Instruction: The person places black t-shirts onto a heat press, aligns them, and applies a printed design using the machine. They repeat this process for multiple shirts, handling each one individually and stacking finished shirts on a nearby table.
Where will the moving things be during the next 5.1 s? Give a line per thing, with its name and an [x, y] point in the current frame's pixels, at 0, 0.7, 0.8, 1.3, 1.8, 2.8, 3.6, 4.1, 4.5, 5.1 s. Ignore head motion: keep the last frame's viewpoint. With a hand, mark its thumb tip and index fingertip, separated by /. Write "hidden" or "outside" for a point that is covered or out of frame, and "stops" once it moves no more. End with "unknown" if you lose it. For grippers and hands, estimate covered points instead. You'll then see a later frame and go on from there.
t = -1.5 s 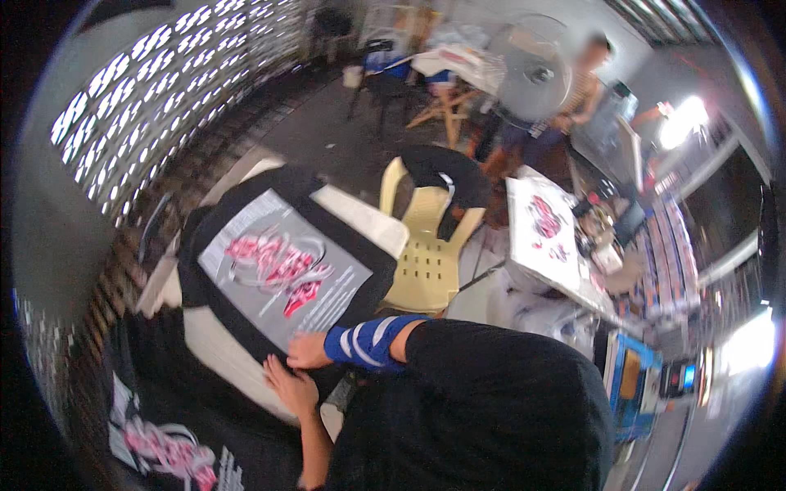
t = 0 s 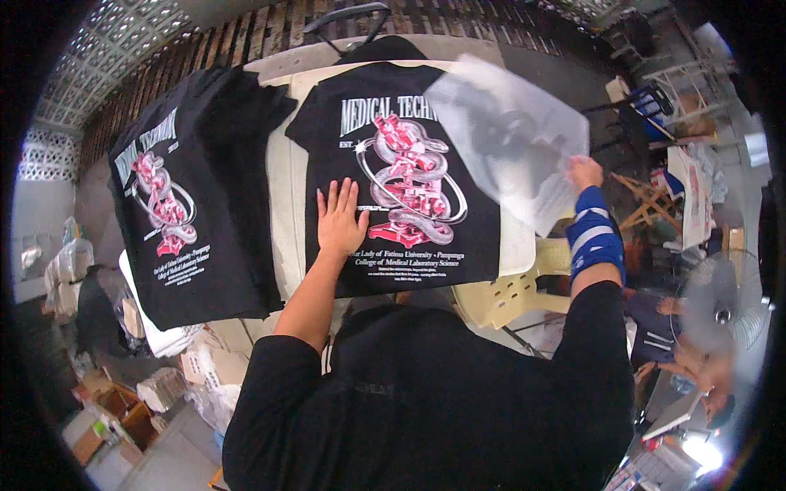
black printed t-shirt: [399, 184] [385, 172] [385, 165] [427, 226] [469, 344] [347, 478] outside outside outside outside
large translucent transfer film: [510, 141] [478, 394] [455, 389] [485, 377] [500, 382] stops
left hand: [365, 212]/[354, 183] [317, 106]/[300, 102] [325, 100]/[314, 96] [435, 181]/[438, 165] [435, 382]/[444, 364] [403, 466]/[400, 469] outside outside outside outside
right hand: [572, 161]/[572, 162] [420, 423]/[428, 419] [400, 417]/[405, 412] [431, 395]/[431, 399] [496, 359]/[485, 348] outside outside outside outside outside

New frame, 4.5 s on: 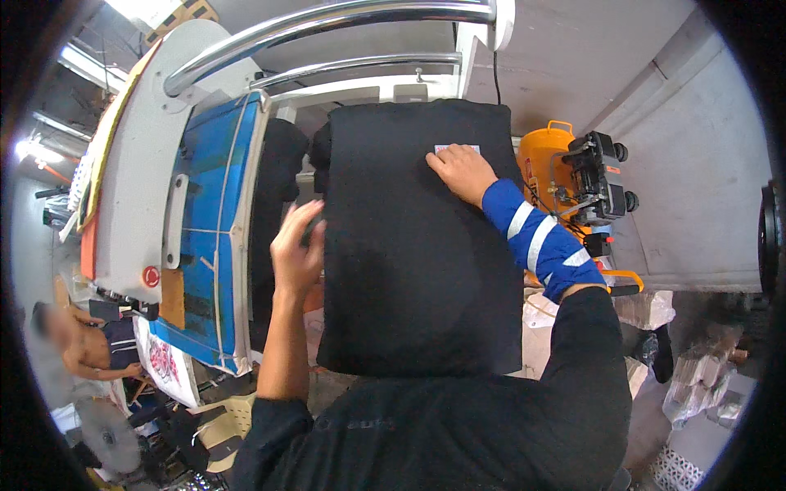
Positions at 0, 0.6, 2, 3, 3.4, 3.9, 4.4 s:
small transfer film strip: [457, 149] [527, 197] hidden hidden hidden hidden hidden
blue and white heat press head: [190, 227] [195, 229] [315, 227] [285, 282] stops
black printed t-shirt: [273, 203] [273, 203] [273, 203] [258, 219] [270, 191] [215, 206] [164, 488]
left hand: [320, 224]/[321, 206] [160, 280]/[149, 295] [266, 321]/[272, 322] [197, 297]/[202, 296] [176, 285]/[179, 285] [135, 349]/[137, 330] outside
right hand: [442, 170]/[432, 158] [546, 197]/[552, 187] [414, 268]/[536, 261] [521, 236]/[568, 232] [301, 281]/[322, 276] [157, 235]/[174, 207] [114, 453]/[115, 456]

